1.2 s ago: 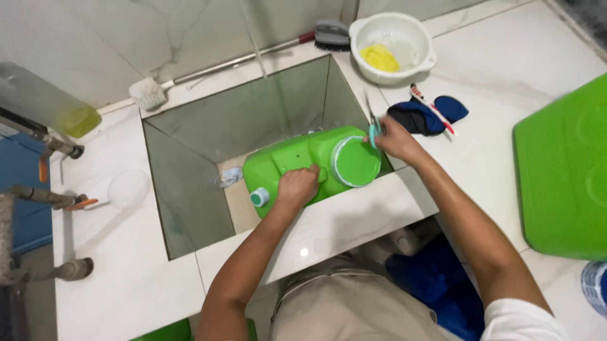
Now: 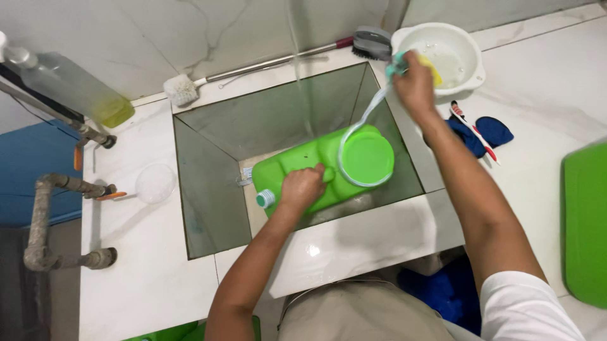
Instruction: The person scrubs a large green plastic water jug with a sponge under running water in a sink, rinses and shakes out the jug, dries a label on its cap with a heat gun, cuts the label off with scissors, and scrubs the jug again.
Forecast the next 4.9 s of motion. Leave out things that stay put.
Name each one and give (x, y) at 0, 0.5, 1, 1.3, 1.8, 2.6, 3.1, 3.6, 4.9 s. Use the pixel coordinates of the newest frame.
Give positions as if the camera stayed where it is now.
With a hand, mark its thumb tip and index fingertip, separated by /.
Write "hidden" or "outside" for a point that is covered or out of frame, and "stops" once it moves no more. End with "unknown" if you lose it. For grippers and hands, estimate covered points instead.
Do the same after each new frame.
large green plastic water jug: (321, 174) (285, 164) (282, 156) (283, 158) (284, 157) (288, 159) (289, 154) (285, 158) (304, 158)
teal-handled scissors: (396, 64) (371, 46) (292, 82) (343, 135) (353, 149) (361, 146) (330, 158) (348, 145) (428, 146)
yellow sponge: (432, 71) (432, 71) (432, 71) (432, 71) (432, 71) (432, 71) (432, 71) (432, 71) (409, 68)
long pale blue plastic seal strip: (361, 121) (402, 13) hidden hidden hidden hidden hidden hidden hidden
left hand: (321, 184)/(315, 176) (270, 163)/(257, 158) (278, 102)/(268, 106) (271, 107)/(272, 112) (279, 111)/(281, 114) (289, 123)/(288, 120) (300, 120)/(301, 122) (290, 124)/(291, 125) (304, 162)/(291, 149)
right hand: (398, 73)/(403, 61) (374, 58)/(375, 46) (296, 89)/(302, 98) (349, 126)/(354, 154) (359, 135)/(356, 164) (354, 138)/(353, 156) (341, 160)/(342, 149) (349, 158)/(352, 152) (407, 79)/(409, 60)

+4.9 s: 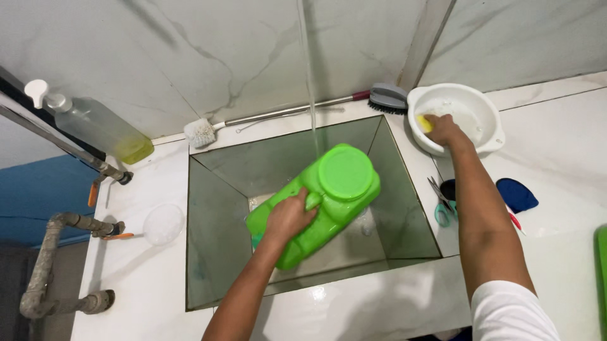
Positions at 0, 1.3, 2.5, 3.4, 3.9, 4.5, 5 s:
large green plastic water jug: (315, 207) (325, 200) (284, 207) (275, 209) (276, 211) (272, 218) (280, 210)
yellow sponge: (425, 123) (328, 158) (298, 168) (279, 238) (274, 191) (326, 204) (271, 172)
left hand: (314, 210)/(302, 196) (339, 199)/(323, 193) (273, 191)/(263, 200) (242, 200)/(236, 211) (240, 205)/(236, 214) (233, 211)/(228, 224) (253, 200)/(251, 212)
right hand: (423, 132)/(425, 113) (330, 162)/(336, 158) (300, 189)/(299, 177) (294, 240)/(291, 238) (292, 205)/(285, 198) (320, 202)/(324, 196) (272, 191)/(278, 171)

